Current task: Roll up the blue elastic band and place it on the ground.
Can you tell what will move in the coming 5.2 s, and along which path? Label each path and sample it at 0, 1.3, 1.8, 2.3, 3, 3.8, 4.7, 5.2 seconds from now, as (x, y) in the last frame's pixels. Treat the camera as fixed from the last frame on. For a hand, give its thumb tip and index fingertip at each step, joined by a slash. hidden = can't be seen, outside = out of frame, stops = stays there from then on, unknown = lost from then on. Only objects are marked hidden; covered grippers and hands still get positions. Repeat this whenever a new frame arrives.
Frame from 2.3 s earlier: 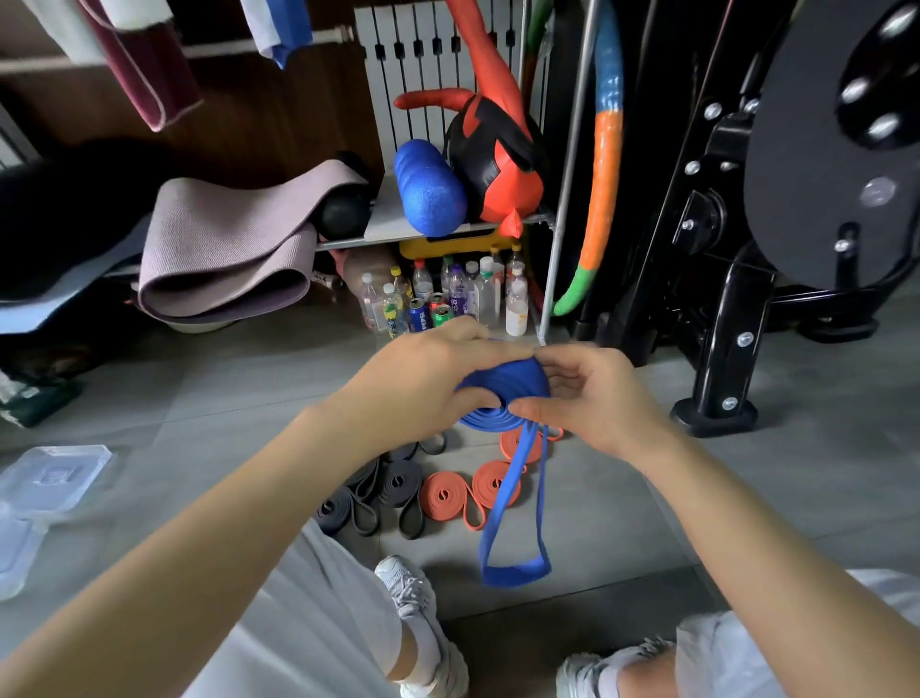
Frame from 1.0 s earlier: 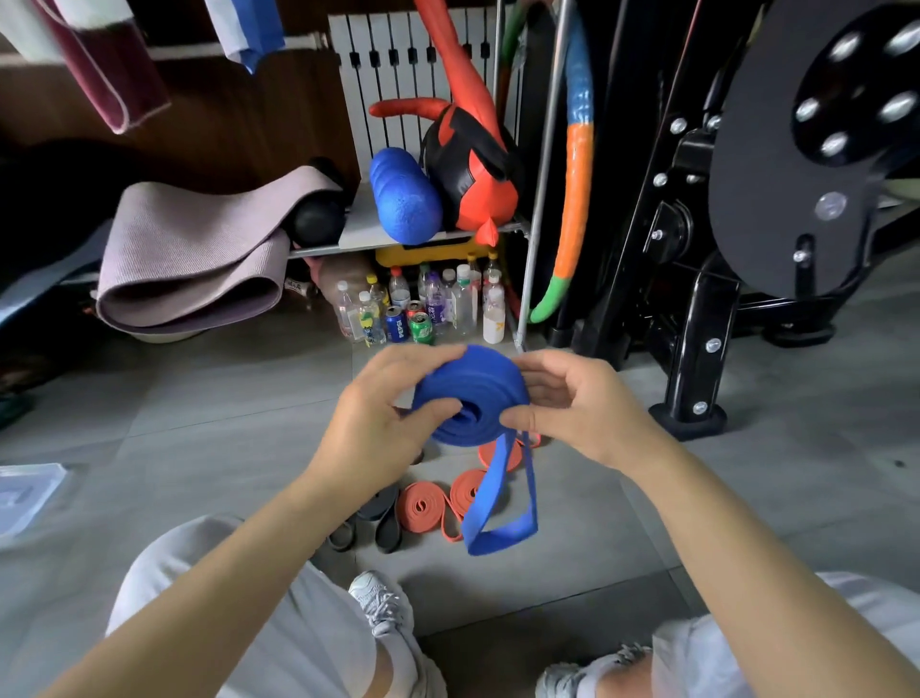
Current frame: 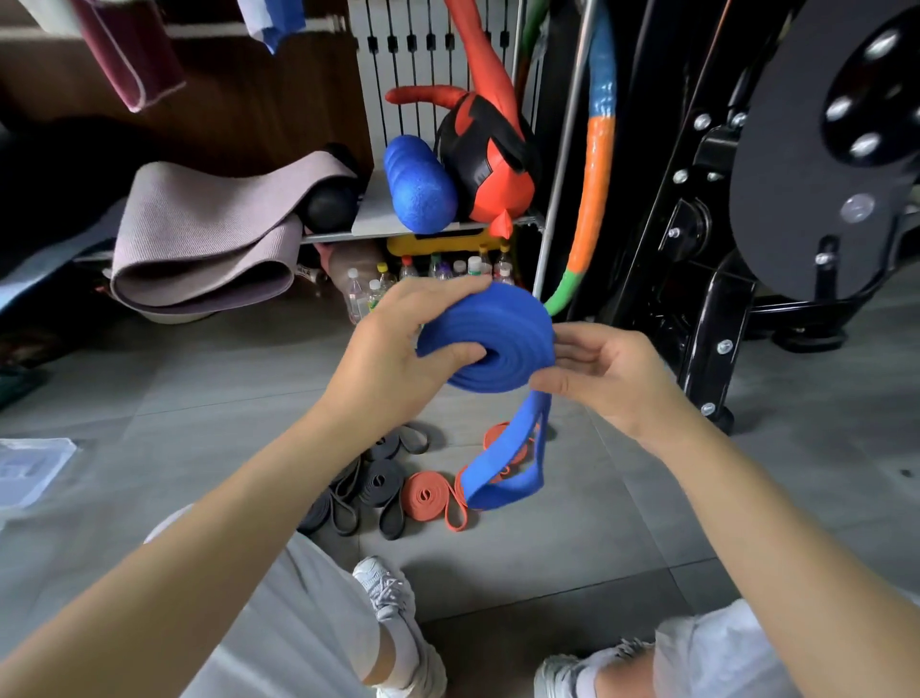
blue elastic band: (489, 340) (485, 398) (461, 371) (465, 414) (463, 401) (457, 385) (326, 370) (346, 477)
left hand: (475, 348)/(489, 268) (458, 409)/(455, 337) (445, 378)/(438, 307) (454, 413)/(484, 341) (455, 396)/(442, 342) (438, 366)/(437, 323) (300, 380)/(285, 345) (274, 518)/(258, 530)
right hand: (528, 390)/(526, 334) (503, 413)/(498, 354) (498, 414)/(497, 358) (472, 413)/(475, 357) (487, 402)/(484, 369) (473, 387)/(488, 323) (325, 360)/(350, 340) (347, 472)/(365, 465)

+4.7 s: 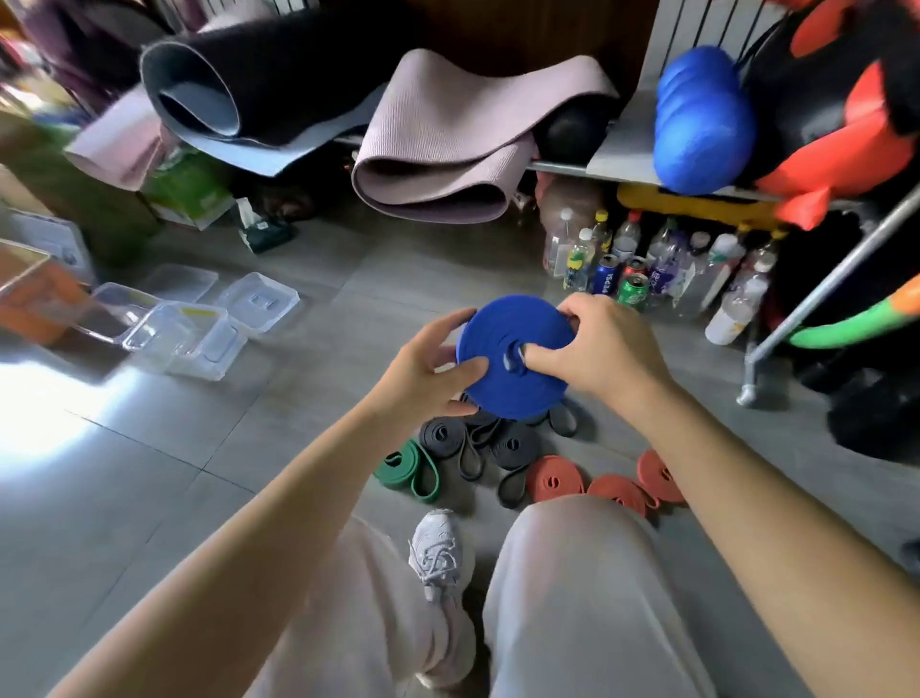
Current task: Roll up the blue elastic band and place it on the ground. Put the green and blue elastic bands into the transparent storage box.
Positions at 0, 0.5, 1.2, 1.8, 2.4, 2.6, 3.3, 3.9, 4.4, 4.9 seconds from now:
blue elastic band: (515, 357) (486, 437) (455, 458) (425, 450) (429, 455) (429, 454) (426, 464) (426, 465) (429, 415) (258, 166)
green elastic band: (400, 463) (400, 463) (400, 463) (400, 463) (394, 458) (394, 458) (384, 491) (385, 490) (375, 434) (101, 225)
left hand: (484, 362)/(482, 313) (413, 442)/(398, 443) (405, 496)/(383, 458) (392, 491)/(361, 465) (393, 453)/(396, 481) (399, 457)/(395, 477) (378, 483)/(357, 480) (380, 482)/(364, 479) (364, 431)/(348, 425) (77, 217)/(66, 222)
right hand: (518, 345)/(554, 327) (489, 436)/(509, 437) (462, 458)/(478, 458) (430, 448)/(444, 448) (434, 452)/(447, 452) (433, 452)/(448, 452) (430, 463)/(448, 460) (431, 463)/(447, 461) (436, 415)/(451, 417) (273, 166)/(300, 175)

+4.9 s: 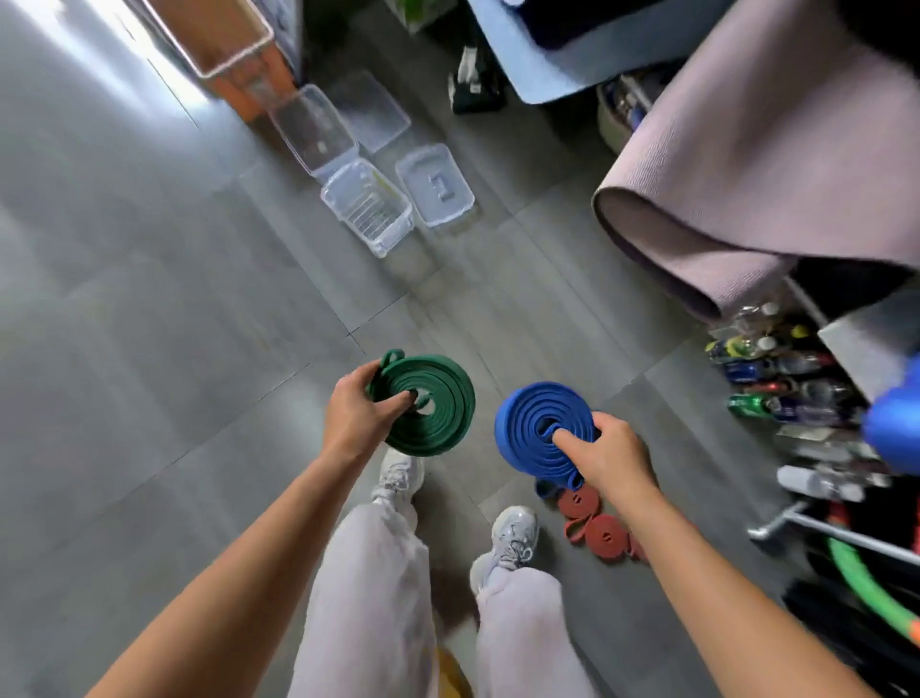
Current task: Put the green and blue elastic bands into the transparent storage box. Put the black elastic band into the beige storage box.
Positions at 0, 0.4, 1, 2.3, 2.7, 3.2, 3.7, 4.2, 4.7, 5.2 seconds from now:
blue elastic band: (545, 430) (403, 305) (288, 144) (383, 226) (371, 213) (374, 212) stops
green elastic band: (425, 404) (215, 251) (177, 64) (322, 149) (324, 151) (319, 144) stops
left hand: (413, 392)/(398, 365) (192, 230)/(182, 193) (163, 36)/(166, 25) (319, 141)/(320, 131) (317, 138)/(314, 130) (314, 142)/(319, 137) (208, 86)/(223, 91) (246, 164)/(268, 160) (534, 385)/(574, 371) (661, 461)/(680, 438)
right hand: (554, 429)/(568, 440) (392, 299)/(411, 315) (277, 129)/(283, 144) (373, 215)/(398, 224) (361, 193)/(378, 198) (358, 204)/(369, 211) (246, 135)/(262, 150) (209, 328)/(233, 349) (530, 531)/(556, 546) (653, 542)/(658, 543)

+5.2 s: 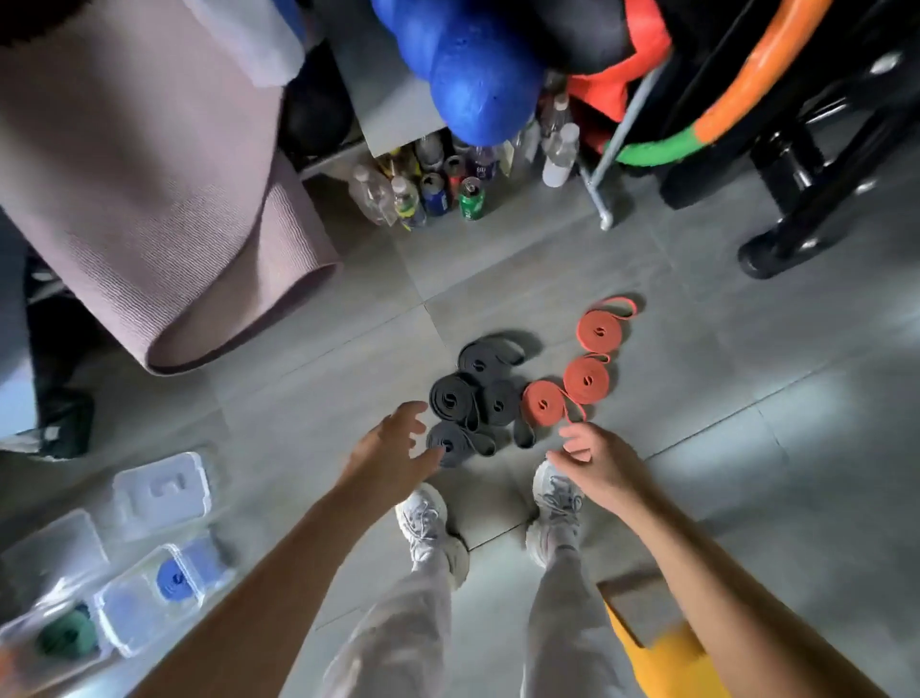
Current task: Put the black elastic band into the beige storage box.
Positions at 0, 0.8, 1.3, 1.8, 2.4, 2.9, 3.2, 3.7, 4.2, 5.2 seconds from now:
black elastic band: (483, 361) (480, 365) (485, 348) (453, 396) (443, 397) (449, 448) (449, 449) (487, 428) (501, 411) (478, 428)
black elastic band: (453, 397) (453, 397) (453, 397) (453, 397) (431, 382) hidden hidden hidden hidden hidden
left hand: (443, 441)/(427, 397) (470, 366)/(455, 364) (467, 352)/(463, 341) (437, 407)/(430, 398) (435, 401)/(430, 404) (439, 451)/(425, 449) (447, 444)/(437, 444) (484, 427)/(466, 412) (502, 404)/(490, 401) (477, 430)/(462, 396)
right hand: (547, 455)/(555, 435) (495, 350)/(501, 333) (494, 348)/(501, 340) (460, 392)/(473, 386) (440, 391)/(456, 387) (447, 443)/(465, 431) (444, 447)/(459, 418) (483, 430)/(492, 415) (498, 414)/(501, 404) (481, 441)/(478, 407)

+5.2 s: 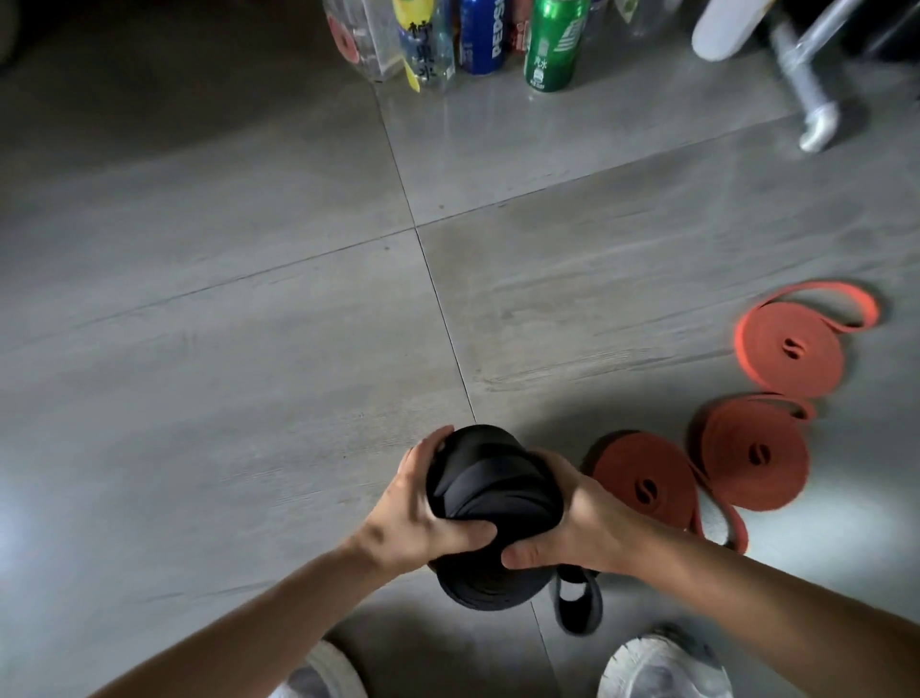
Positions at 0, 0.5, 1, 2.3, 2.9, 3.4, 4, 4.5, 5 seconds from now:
black elastic band: (493, 530) (401, 386) hidden hidden hidden hidden outside outside outside
left hand: (492, 541)/(463, 435) (376, 375)/(322, 282) unknown
right hand: (499, 575)/(502, 470) (422, 398)/(418, 299) unknown

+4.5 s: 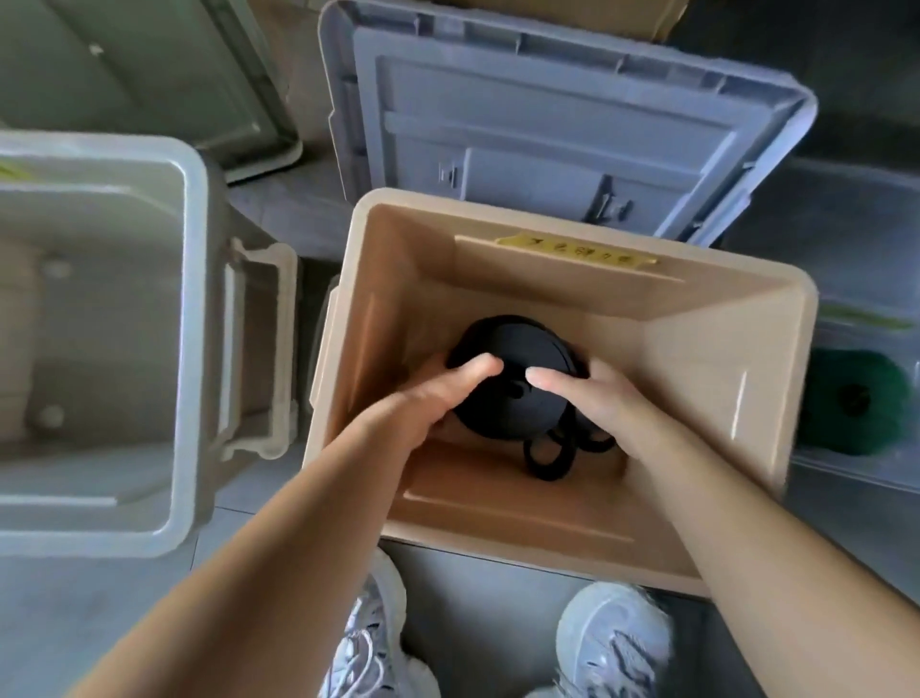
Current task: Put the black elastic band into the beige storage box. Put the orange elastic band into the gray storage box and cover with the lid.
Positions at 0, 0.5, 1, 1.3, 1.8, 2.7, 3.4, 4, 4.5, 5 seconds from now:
left hand: (507, 353)/(475, 356) (452, 414)/(435, 417) unknown
right hand: (519, 363)/(531, 355) (578, 468)/(617, 412) unknown

